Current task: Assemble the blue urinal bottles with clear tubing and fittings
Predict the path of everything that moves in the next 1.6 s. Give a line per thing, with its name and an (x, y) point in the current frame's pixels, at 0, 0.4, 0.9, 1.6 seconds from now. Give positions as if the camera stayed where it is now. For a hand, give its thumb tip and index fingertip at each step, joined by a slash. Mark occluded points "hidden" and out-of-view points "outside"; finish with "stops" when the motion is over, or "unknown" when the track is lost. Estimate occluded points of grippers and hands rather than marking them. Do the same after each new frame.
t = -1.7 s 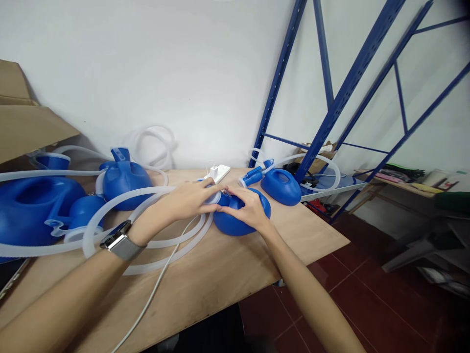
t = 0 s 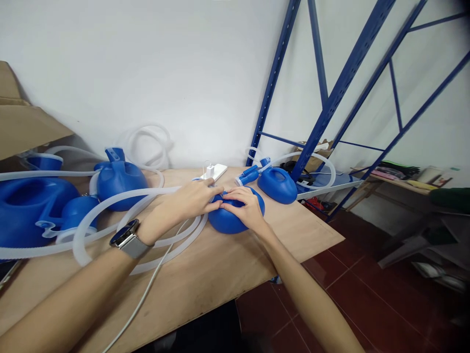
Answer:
clear tubing with fittings: (136, 226) (134, 227) (134, 225) (149, 212)
left hand: (222, 203)/(221, 193) (224, 201)/(220, 192) (221, 203)/(220, 191) (128, 274)/(137, 238)
right hand: (220, 204)/(221, 199) (220, 203)/(220, 199) (219, 205)/(221, 197) (238, 201)/(242, 191)

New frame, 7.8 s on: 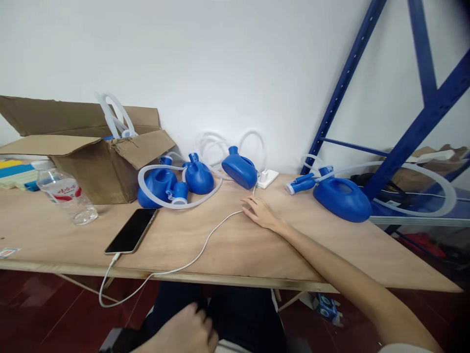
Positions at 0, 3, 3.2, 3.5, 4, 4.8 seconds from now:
clear tubing with fittings: (156, 200) (156, 200) (156, 200) (156, 200) (170, 195) (217, 177)
right hand: (243, 210)/(239, 203) (192, 316)/(185, 265) (208, 266)/(202, 231) (210, 263)/(206, 238) (183, 219)/(180, 190) (222, 190)/(220, 195)

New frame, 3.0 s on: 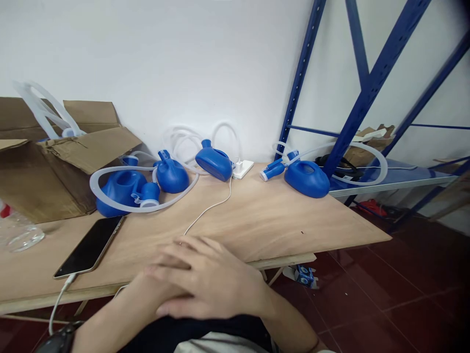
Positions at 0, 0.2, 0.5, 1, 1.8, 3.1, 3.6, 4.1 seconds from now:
clear tubing with fittings: (112, 203) (112, 203) (112, 203) (131, 198) (186, 172) (212, 164) (189, 191) (186, 206)
right hand: (154, 322)/(146, 271) (180, 265)/(171, 230) (185, 261)/(181, 237) (153, 222)/(147, 191) (195, 185)/(194, 190) (224, 176)/(220, 182) (201, 201)/(201, 197) (199, 210)/(193, 197)

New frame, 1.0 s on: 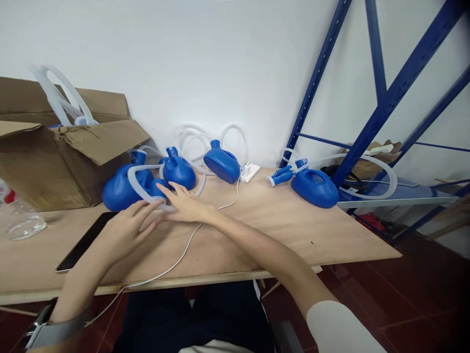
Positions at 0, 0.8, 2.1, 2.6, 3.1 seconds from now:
clear tubing with fittings: (143, 193) (198, 171) (226, 165) (199, 191) (195, 206)
left hand: (157, 216)/(161, 202) (163, 204)/(147, 189) (164, 195)/(148, 186) (159, 194)/(144, 184) (163, 195)/(149, 185)
right hand: (161, 219)/(157, 187) (206, 185)/(203, 190) (236, 177)/(231, 183) (211, 201)/(209, 198) (208, 210)/(203, 196)

